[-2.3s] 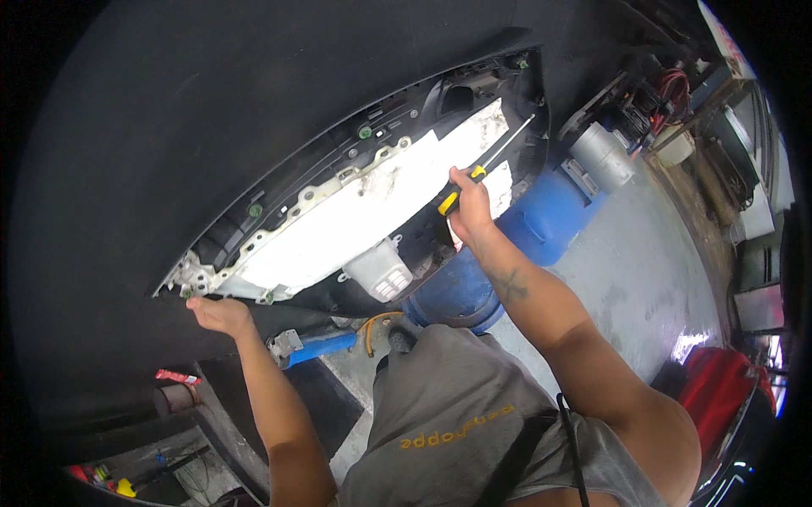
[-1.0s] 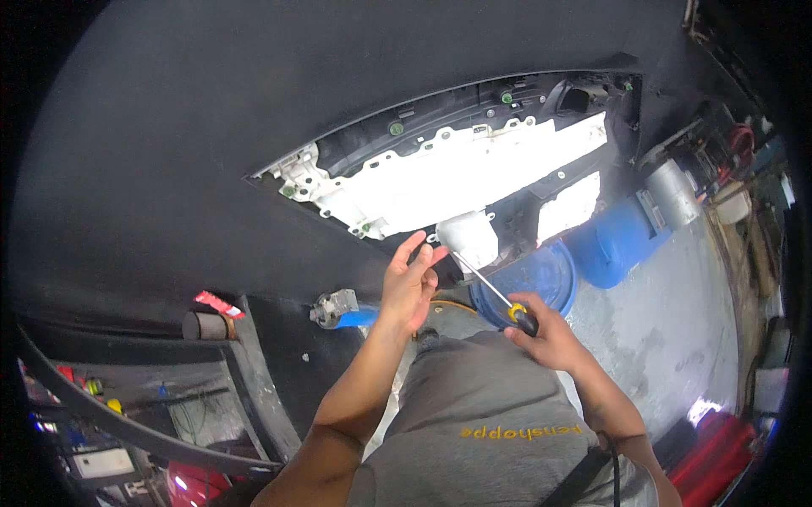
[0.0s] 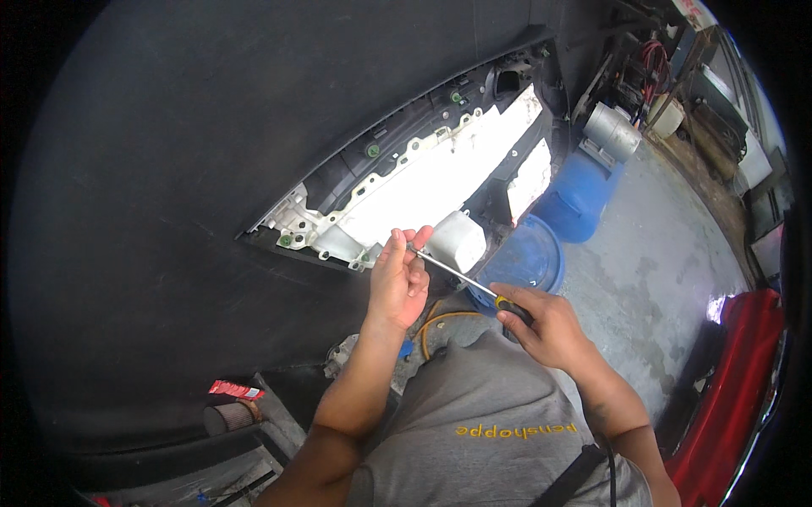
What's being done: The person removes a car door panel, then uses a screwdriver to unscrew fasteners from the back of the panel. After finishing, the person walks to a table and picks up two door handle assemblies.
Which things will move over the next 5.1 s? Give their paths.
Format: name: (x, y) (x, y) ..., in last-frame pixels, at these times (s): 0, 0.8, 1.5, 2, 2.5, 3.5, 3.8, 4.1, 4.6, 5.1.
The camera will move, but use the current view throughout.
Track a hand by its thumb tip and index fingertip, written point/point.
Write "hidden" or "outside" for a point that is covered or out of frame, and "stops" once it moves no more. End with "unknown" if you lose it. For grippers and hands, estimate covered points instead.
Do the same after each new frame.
yellow and black screwdriver: (495, 298) (485, 280) (466, 229) (460, 223) (461, 223) (457, 227) (450, 225) stops
small metal screw: (411, 247) (393, 220) (380, 185) (382, 184) (370, 180) stops
left hand: (391, 232)/(408, 235) (375, 210)/(390, 214) (369, 188)/(383, 185) (375, 189)/(393, 183) (394, 191)/(407, 191) (398, 188)/(419, 189) (396, 198)/(414, 192) (394, 194)/(410, 194) (391, 187)/(404, 195) (388, 188)/(405, 191)
right hand: (504, 317)/(500, 289) (505, 313)/(505, 287) (500, 261)/(486, 233) (492, 256)/(482, 224) (517, 287)/(516, 248) (504, 279)/(549, 282) (497, 306)/(514, 262) (509, 292)/(531, 251) (505, 289)/(532, 262) (485, 297)/(516, 251)

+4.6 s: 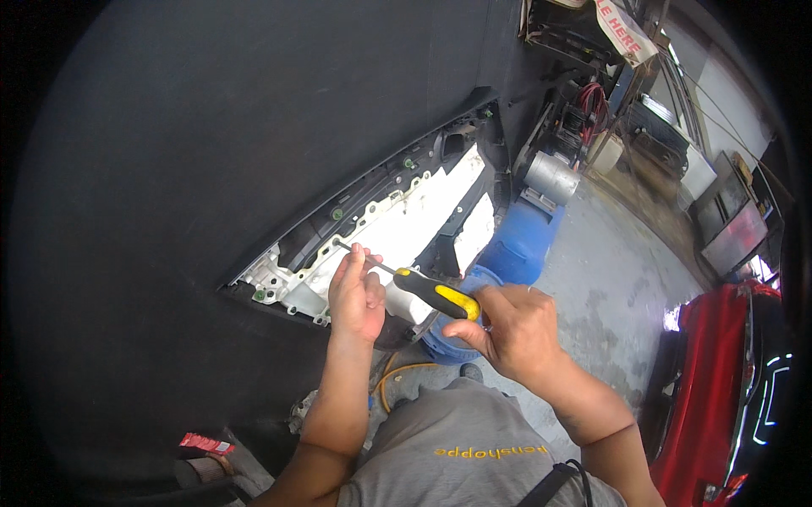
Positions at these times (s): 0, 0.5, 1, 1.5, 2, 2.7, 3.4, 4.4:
yellow and black screwdriver: (406, 276) (406, 278) (407, 278) (407, 280) (406, 279) (404, 277) (407, 279) (434, 288)
left hand: (353, 247)/(365, 254) (350, 247)/(365, 250) (352, 244)/(365, 249) (351, 240)/(363, 249) (352, 240)/(363, 248) (351, 240)/(361, 247) (353, 239)/(361, 249) (376, 339)/(371, 329)
right hand: (460, 329)/(481, 304) (443, 336)/(466, 295) (451, 333)/(462, 298) (447, 330)/(460, 290) (445, 321)/(463, 289) (446, 323)/(464, 294) (436, 302)/(441, 281) (474, 329)/(469, 295)

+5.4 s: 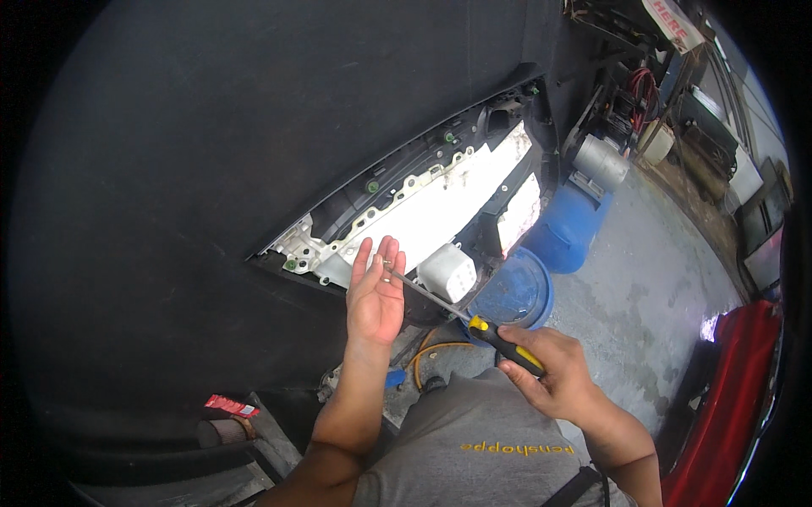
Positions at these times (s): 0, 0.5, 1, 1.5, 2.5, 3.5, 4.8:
yellow and black screwdriver: (475, 323) (489, 327) (492, 317) (486, 313) (432, 305) (401, 305) (403, 306)
small metal screw: (386, 262) (388, 262) (390, 261) (385, 266) (361, 246) (339, 251) (327, 250)
left hand: (375, 259)/(371, 240) (384, 266)/(383, 258) (383, 260)/(387, 239) (378, 259)/(383, 234) (348, 252)/(363, 248) (340, 261)/(350, 251) (354, 260)/(361, 259)
right hand: (503, 367)/(508, 332) (514, 367)/(519, 337) (522, 358)/(525, 329) (521, 352)/(522, 322) (461, 352)/(457, 319) (436, 352)/(427, 317) (452, 368)/(433, 340)

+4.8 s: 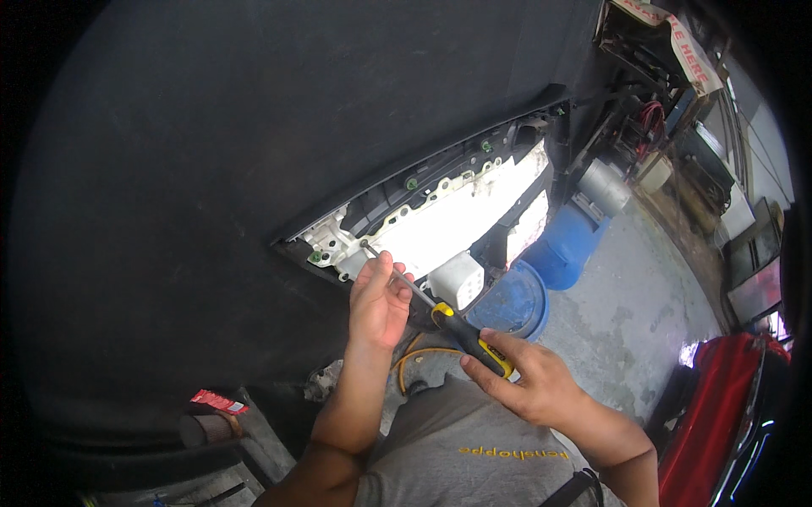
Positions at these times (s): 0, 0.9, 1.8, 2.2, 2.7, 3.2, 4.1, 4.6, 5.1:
yellow and black screwdriver: (441, 312) (437, 304) (441, 298) (436, 306) (433, 306) (429, 308) (439, 306) (542, 337) (574, 456)
small metal screw: (364, 245) (364, 242) (366, 242) (373, 241) (377, 242) (375, 241) (382, 245) hidden hidden
left hand: (380, 258)/(386, 258) (373, 249)/(384, 246) (375, 245)/(380, 249) (370, 246)/(377, 248) (363, 246)/(372, 247) (362, 246)/(370, 249) (357, 243)/(365, 248) (341, 239)/(355, 245) (490, 298)/(485, 299)
right hand: (484, 377)/(474, 349) (471, 367)/(491, 323) (471, 364)/(470, 316) (474, 361)/(476, 323) (465, 361)/(465, 315) (468, 369)/(455, 328) (478, 360)/(458, 318) (541, 386)/(567, 346) (564, 454)/(558, 464)

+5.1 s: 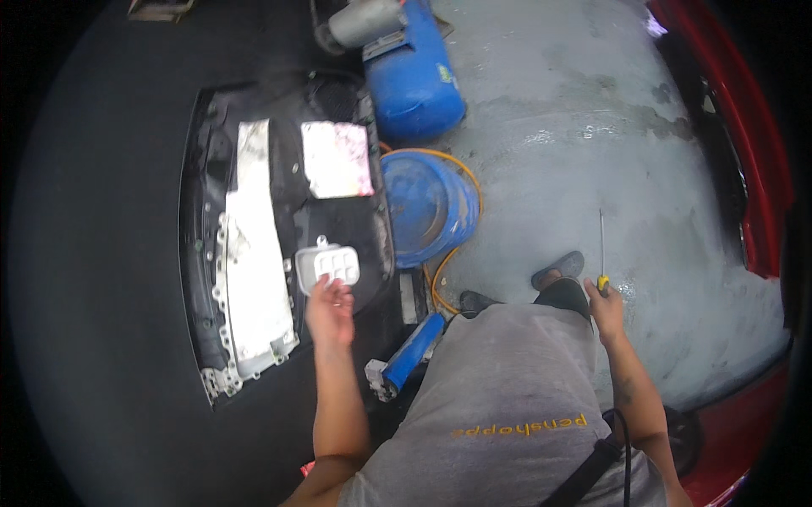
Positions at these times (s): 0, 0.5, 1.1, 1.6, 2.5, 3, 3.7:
yellow and black screwdriver: (603, 275) (639, 335) (637, 349) (720, 364) hidden hidden hidden
left hand: (324, 280)/(330, 277) (536, 218)/(529, 217) (667, 136)/(660, 132) (760, 269)/(757, 261) unknown
right hand: (587, 283)/(592, 297) (636, 339)/(639, 340) (633, 344)/(625, 348) (674, 365)/(663, 371) unknown

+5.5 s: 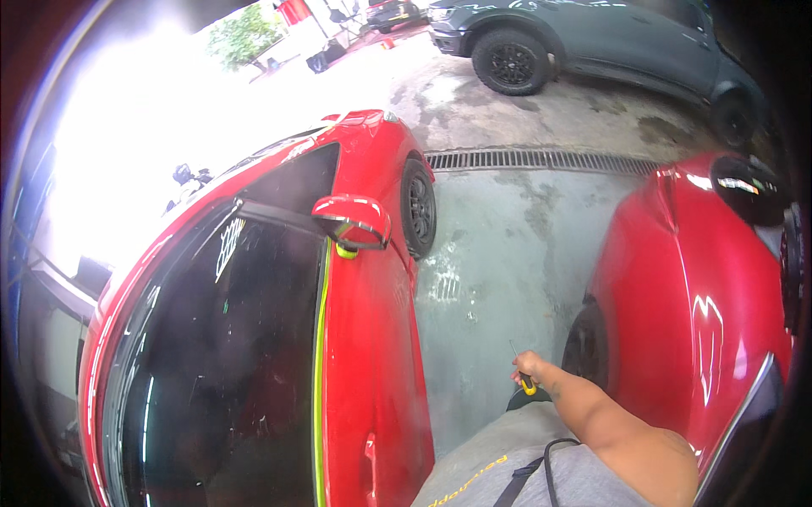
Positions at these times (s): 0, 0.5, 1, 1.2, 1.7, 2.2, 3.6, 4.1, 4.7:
yellow and black screwdriver: (525, 380) (512, 247) (585, 214) (554, 159) (498, 85) hidden (411, 36) (426, 19) (466, 9)
right hand: (516, 363)/(513, 365) (501, 232)/(498, 239) (575, 204)/(575, 209) (569, 222)/(574, 226) (491, 85)/(495, 86) (486, 104)/(488, 106) (408, 36)/(411, 38) (426, 19)/(425, 20) (467, 7)/(467, 8)

